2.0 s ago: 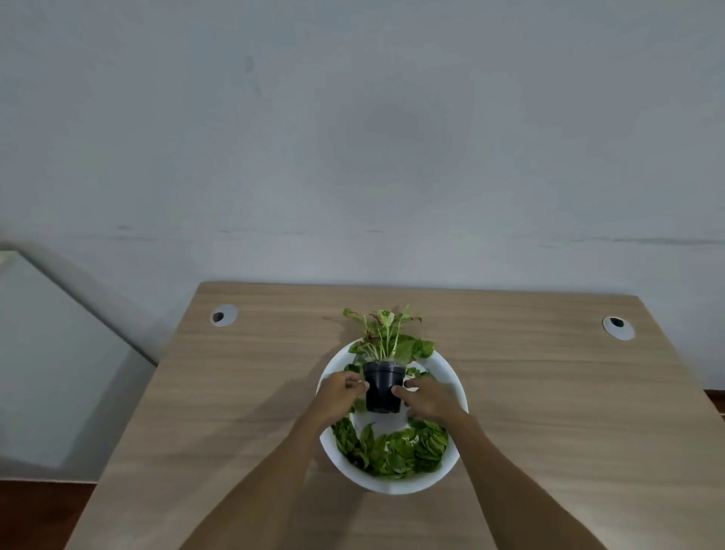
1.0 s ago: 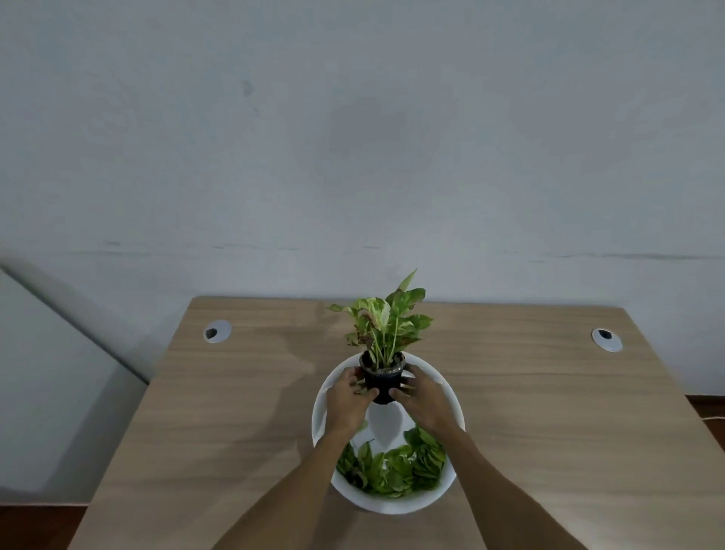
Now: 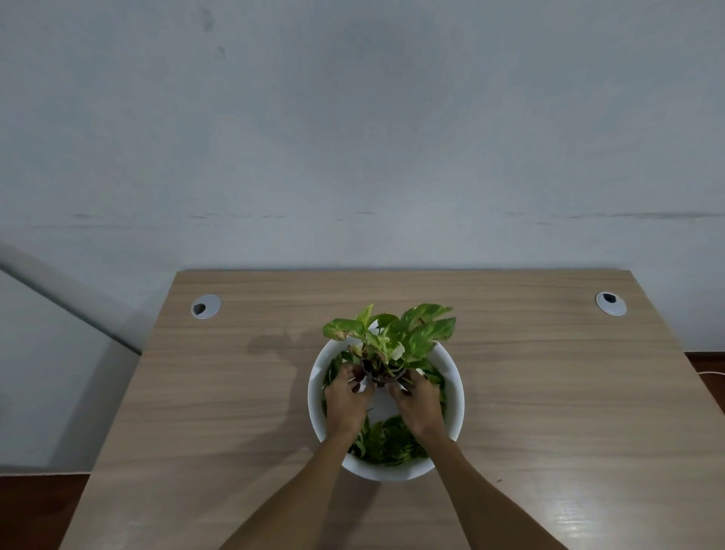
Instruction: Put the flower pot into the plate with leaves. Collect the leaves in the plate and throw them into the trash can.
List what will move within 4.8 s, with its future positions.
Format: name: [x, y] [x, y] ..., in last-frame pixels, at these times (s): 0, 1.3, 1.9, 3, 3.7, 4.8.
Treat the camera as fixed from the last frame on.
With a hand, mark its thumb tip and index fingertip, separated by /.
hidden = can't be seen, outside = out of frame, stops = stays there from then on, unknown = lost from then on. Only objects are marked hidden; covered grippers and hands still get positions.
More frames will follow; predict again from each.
large bunch of loose green leaves: [386, 440] [382, 438] [382, 438] [379, 436] [369, 436] [385, 447]
left hand: [374, 380]/[368, 371] [357, 417]/[352, 391] [363, 432]/[356, 404] [347, 434]/[350, 404] [349, 435]/[352, 415] [365, 454]/[357, 406]
right hand: [390, 384]/[391, 371] [403, 413]/[403, 405] [396, 436]/[400, 417] [408, 421]/[412, 398] [376, 449]/[374, 437] [410, 425]/[416, 410]

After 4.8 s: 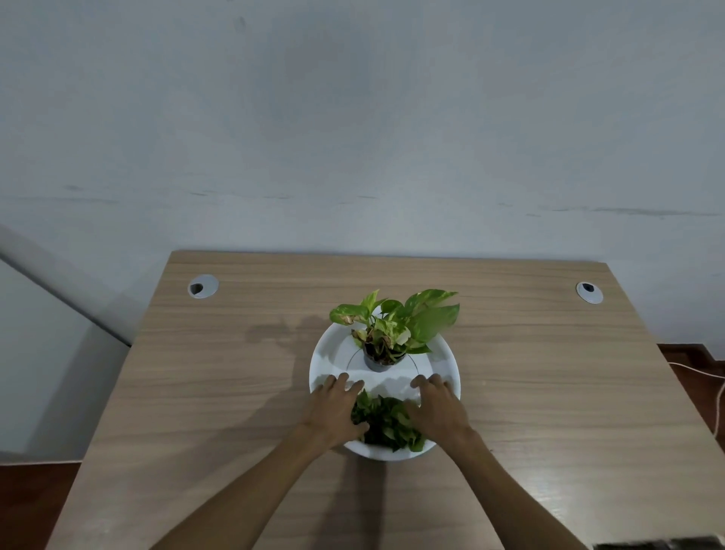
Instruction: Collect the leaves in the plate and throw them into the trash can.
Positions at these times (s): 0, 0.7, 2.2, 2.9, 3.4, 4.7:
large bunch of loose green leaves: [385, 421] [380, 420] [380, 405] [392, 391] [396, 416] [87, 455]
left hand: [368, 426]/[359, 381] [367, 439]/[365, 385] [356, 409]/[365, 399] [369, 387]/[377, 379] [367, 418]/[375, 409] [93, 440]/[98, 434]
right hand: [410, 399]/[415, 385] [392, 445]/[395, 391] [401, 408]/[403, 412] [420, 390]/[415, 391] [424, 406]/[415, 407] [163, 422]/[150, 445]

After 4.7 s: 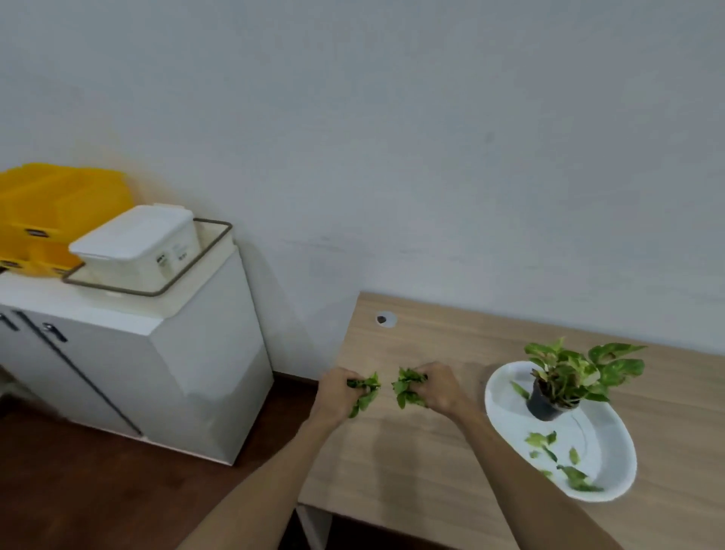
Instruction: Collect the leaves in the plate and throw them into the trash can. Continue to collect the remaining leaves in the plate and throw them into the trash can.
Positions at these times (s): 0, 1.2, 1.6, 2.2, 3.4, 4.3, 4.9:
large bunch of loose green leaves: [386, 390] [248, 469] [264, 477] [270, 493] [245, 483] hidden hidden
left hand: [369, 390]/[369, 388] [238, 479]/[238, 476] [251, 483]/[253, 482] [266, 504]/[265, 498] [245, 419]/[242, 425] [458, 389]/[455, 403] [484, 395]/[487, 399]
right hand: [412, 389]/[416, 398] [267, 461]/[262, 464] [283, 470]/[275, 475] [278, 489]/[283, 485] [271, 405]/[281, 392] [508, 425]/[508, 411] [530, 438]/[527, 426]

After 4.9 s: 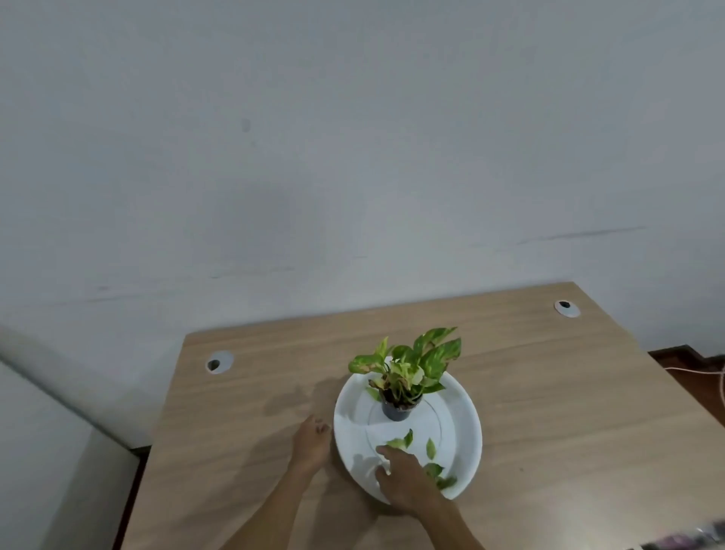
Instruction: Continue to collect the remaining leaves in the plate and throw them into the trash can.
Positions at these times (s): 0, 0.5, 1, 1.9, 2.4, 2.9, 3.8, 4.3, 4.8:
small bunch of loose green leaves: [424, 459] [424, 459] [424, 459] [424, 459] [423, 462] [415, 466] [413, 476] [416, 474] [410, 478]
left hand: [324, 430]/[326, 437] [340, 426]/[341, 431] [338, 433]/[335, 435] [342, 432]/[335, 432] [339, 429]/[337, 430] [359, 461]/[352, 457] [370, 473]/[362, 466] stops
right hand: [377, 462]/[378, 442] [348, 428]/[359, 406] [351, 436]/[361, 401] [359, 452]/[355, 418] [406, 494]/[383, 476] [405, 460]/[410, 433] [430, 482]/[413, 468] [460, 470]/[440, 487] [439, 479]/[420, 463]

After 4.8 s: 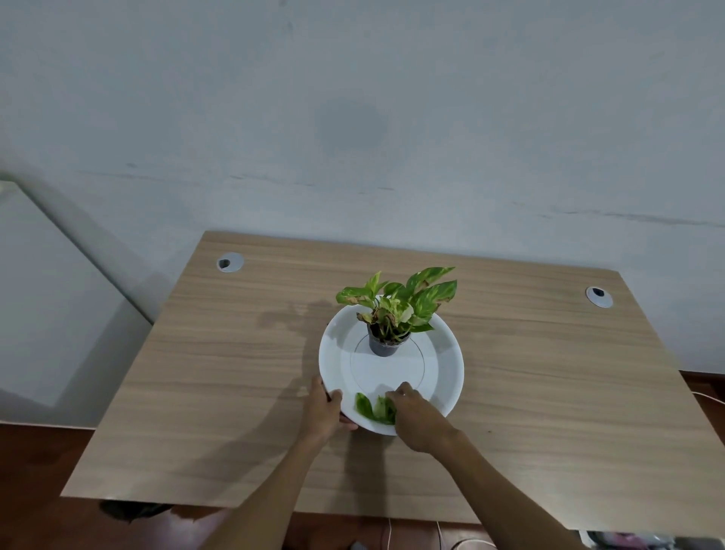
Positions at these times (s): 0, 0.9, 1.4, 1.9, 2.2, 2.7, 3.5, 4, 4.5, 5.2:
small bunch of loose green leaves: [378, 409] [370, 413] [384, 417] [396, 380] [367, 353] [352, 376] [337, 372] [329, 373] [326, 375] [336, 370]
small green leaf scrap: hidden hidden hidden [384, 416] [384, 416] [384, 416] [384, 416] [379, 414] [382, 419] [342, 362]
left hand: [339, 391]/[334, 380] [335, 389]/[333, 377] [335, 390]/[332, 374] [316, 363]/[317, 373] [343, 350]/[368, 345] [355, 357]/[371, 340] [337, 354]/[356, 348] [330, 358]/[348, 349] [328, 361]/[346, 355] [333, 357]/[356, 352]
right hand: [404, 416]/[391, 399] [398, 421]/[357, 399] [401, 413]/[380, 411] [408, 382]/[391, 377] [371, 356]/[362, 355] [372, 374]/[348, 364] [394, 389]/[382, 371] [391, 423]/[379, 419] [388, 412]/[388, 416] [349, 359]/[344, 358]

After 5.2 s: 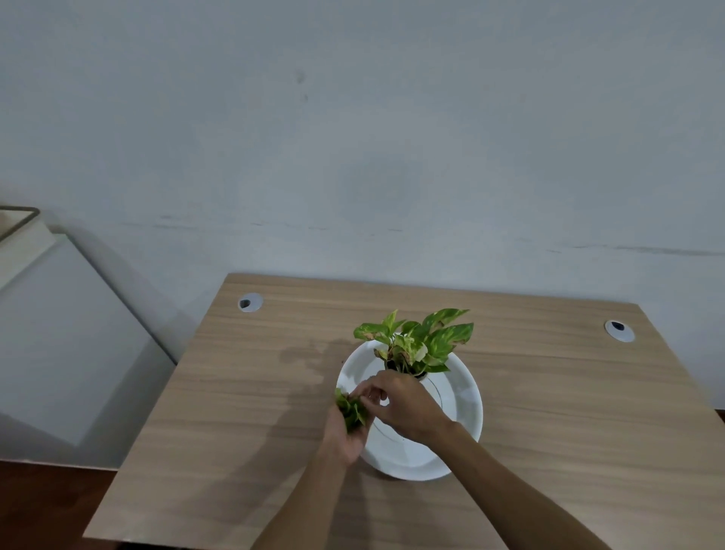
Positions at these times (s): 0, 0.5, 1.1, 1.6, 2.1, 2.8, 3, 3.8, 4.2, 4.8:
small bunch of loose green leaves: [350, 409] [351, 405] [284, 421] [156, 488] [109, 532] [149, 538] [161, 533] [180, 512] stops
left hand: [347, 396]/[369, 390] [345, 394]/[364, 388] [255, 409]/[279, 398] [84, 482]/[114, 458] [17, 509]/[46, 491] [77, 518]/[104, 502] [90, 515]/[114, 499] [99, 505]/[122, 502] [108, 505]/[129, 504] [54, 470]/[81, 467]
right hand: [363, 397]/[357, 397] [362, 391]/[350, 391] [324, 400]/[315, 385] [170, 436]/[172, 416] [87, 469]/[113, 471] [105, 464]/[126, 469] [107, 464]/[126, 467] [106, 468]/[120, 471] [108, 462]/[124, 466] [83, 441]/[83, 437]

